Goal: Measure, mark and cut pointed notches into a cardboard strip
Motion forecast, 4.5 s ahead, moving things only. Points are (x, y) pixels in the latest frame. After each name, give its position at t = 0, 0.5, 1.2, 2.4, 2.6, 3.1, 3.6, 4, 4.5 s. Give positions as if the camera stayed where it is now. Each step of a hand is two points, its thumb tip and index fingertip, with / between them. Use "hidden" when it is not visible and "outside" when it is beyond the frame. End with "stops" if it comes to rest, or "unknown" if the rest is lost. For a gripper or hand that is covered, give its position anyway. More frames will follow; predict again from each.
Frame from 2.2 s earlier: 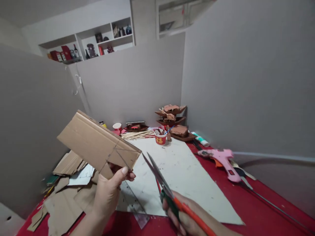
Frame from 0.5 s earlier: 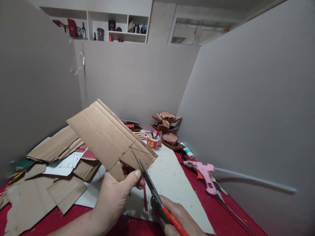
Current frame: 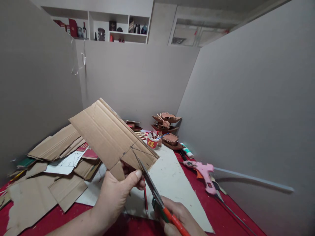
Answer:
notched cardboard strip: (112, 138) (112, 139) (109, 139) (114, 143) (116, 145) (116, 145) (117, 146) (117, 146) (120, 149)
left hand: (143, 169)/(140, 174) (141, 168)/(140, 172) (130, 158)/(131, 164) (131, 160)/(129, 161) (133, 161)/(132, 164) (133, 162)/(132, 164) (134, 164)/(134, 165) (134, 165)/(134, 165) (137, 166)/(137, 171)
right hand: (166, 224)/(147, 217) (161, 221)/(152, 221) (159, 217)/(158, 223) (159, 216)/(160, 225) (161, 218)/(159, 226) (160, 219)/(156, 226) (160, 221)/(156, 226) (162, 220)/(155, 227) (163, 218)/(157, 230)

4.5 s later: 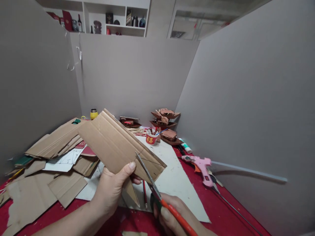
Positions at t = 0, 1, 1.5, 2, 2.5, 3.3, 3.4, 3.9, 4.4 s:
notched cardboard strip: (119, 146) (121, 148) (121, 148) (119, 143) (103, 131) (151, 143) (153, 141) (138, 141) (111, 123)
scissors with orange and green handles: (157, 194) (158, 195) (159, 197) (156, 194) (176, 181) (201, 166) (203, 165) (183, 175) (160, 191)
left hand: (136, 162)/(135, 166) (137, 165)/(137, 169) (138, 166)/(138, 169) (137, 165)/(136, 167) (117, 143)/(114, 144) (152, 197)/(150, 179) (162, 217)/(160, 189) (157, 184)/(148, 189) (136, 159)/(131, 174)
right hand: (161, 211)/(156, 223) (157, 210)/(163, 222) (157, 216)/(160, 224) (161, 211)/(151, 215) (176, 194)/(161, 193) (173, 179)/(173, 172) (174, 177)/(175, 170) (166, 188)/(165, 183) (164, 220)/(152, 206)

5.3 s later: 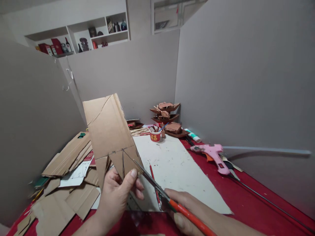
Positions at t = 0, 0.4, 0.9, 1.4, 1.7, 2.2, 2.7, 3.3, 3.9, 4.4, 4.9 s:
notched cardboard strip: (110, 136) (110, 135) (110, 135) (111, 135) (112, 135) (112, 136) (111, 136) (113, 138) (112, 139) (117, 142) (115, 143)
left hand: (138, 168)/(136, 180) (138, 169)/(137, 180) (140, 169)/(138, 181) (140, 169)/(138, 180) (140, 168)/(139, 182) (140, 169)/(139, 182) (139, 169)/(140, 184) (140, 171)/(146, 192) (136, 169)/(141, 181) (142, 171)/(143, 182) (141, 172)/(143, 183)
right hand: (172, 216)/(159, 214) (173, 217)/(166, 218) (173, 219)/(167, 220) (173, 218)/(161, 220) (172, 216)/(164, 219) (170, 215)/(162, 221) (172, 215)/(170, 223) (171, 216)/(165, 219) (170, 215)/(170, 228) (169, 214)/(161, 220) (168, 217)/(160, 223)

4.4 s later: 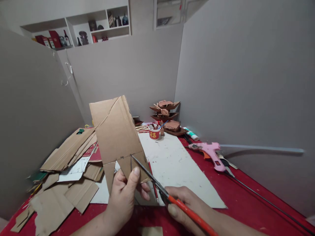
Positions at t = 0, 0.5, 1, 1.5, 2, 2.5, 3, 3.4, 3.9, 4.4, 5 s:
notched cardboard strip: (117, 138) (115, 139) (117, 140) (149, 108) (146, 108) (126, 128) (124, 133) (122, 140) (124, 140) (122, 143) (104, 137)
scissors with orange and green handles: (164, 191) (163, 192) (164, 193) (179, 165) (181, 167) (171, 188) (169, 189) (165, 190) (167, 186) (163, 189) (161, 182)
triangular cardboard scrap: (153, 231) (153, 231) (153, 231) (153, 231) outside hidden hidden hidden hidden hidden hidden
left hand: (141, 166)/(142, 177) (141, 167)/(142, 178) (144, 170)/(147, 182) (164, 204)/(159, 204) outside outside/(130, 207) (123, 163)/(122, 157) (134, 158)/(124, 151) (137, 157)/(128, 145) (132, 160)/(126, 149) (118, 150)/(113, 143)
right hand: (167, 208)/(159, 213) (166, 210)/(158, 217) (169, 211)/(156, 219) (179, 172)/(182, 190) (180, 178)/(193, 194) (175, 205)/(186, 214) (172, 206)/(183, 216) (172, 204)/(179, 216) (172, 194)/(178, 213) (165, 198)/(180, 214) (165, 191)/(178, 207)

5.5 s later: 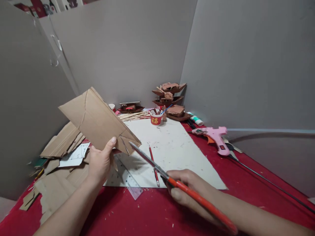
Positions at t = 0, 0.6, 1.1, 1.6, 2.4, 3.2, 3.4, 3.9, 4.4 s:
notched cardboard strip: (97, 121) (101, 124) (100, 125) (108, 132) (113, 138) (112, 140) (111, 139) (111, 139) (113, 141)
left hand: (117, 138)/(109, 133) (119, 139)/(110, 135) (117, 139)/(109, 139) (123, 142)/(114, 139) (123, 149)/(120, 143) (121, 151)/(119, 143) (121, 150)/(119, 144) (117, 146)/(118, 140) (118, 148)/(118, 141)
right hand: (170, 194)/(179, 196) (166, 189)/(179, 200) (166, 192)/(181, 204) (168, 190)/(179, 200) (158, 192)/(168, 198) (157, 195)/(165, 197) (161, 197)/(164, 199) (158, 195)/(170, 195) (159, 194)/(170, 197)

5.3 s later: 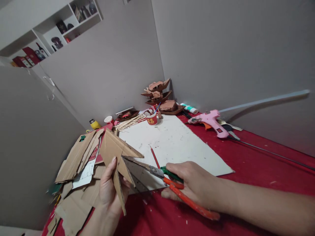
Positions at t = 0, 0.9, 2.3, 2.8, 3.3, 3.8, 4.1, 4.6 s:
notched cardboard strip: (114, 154) (92, 143) (111, 146) (113, 148) (117, 149) (118, 151) (120, 152) (119, 155)
scissors with orange and green handles: (160, 174) (165, 159) (160, 173) (162, 182) (161, 175) (161, 179) (162, 180) (165, 186)
left hand: (119, 160)/(117, 160) (102, 150)/(99, 149) (114, 156)/(111, 153) (114, 158)/(112, 154) (117, 157)/(115, 155) (118, 158)/(114, 161) (119, 160)/(114, 162) (115, 162)/(111, 169)
right hand: (161, 193)/(176, 186) (164, 177)/(179, 175) (164, 192)/(179, 185) (168, 197)/(189, 203) (163, 192)/(179, 191) (162, 198)/(179, 195) (163, 199)/(179, 199) (167, 209)/(186, 201)

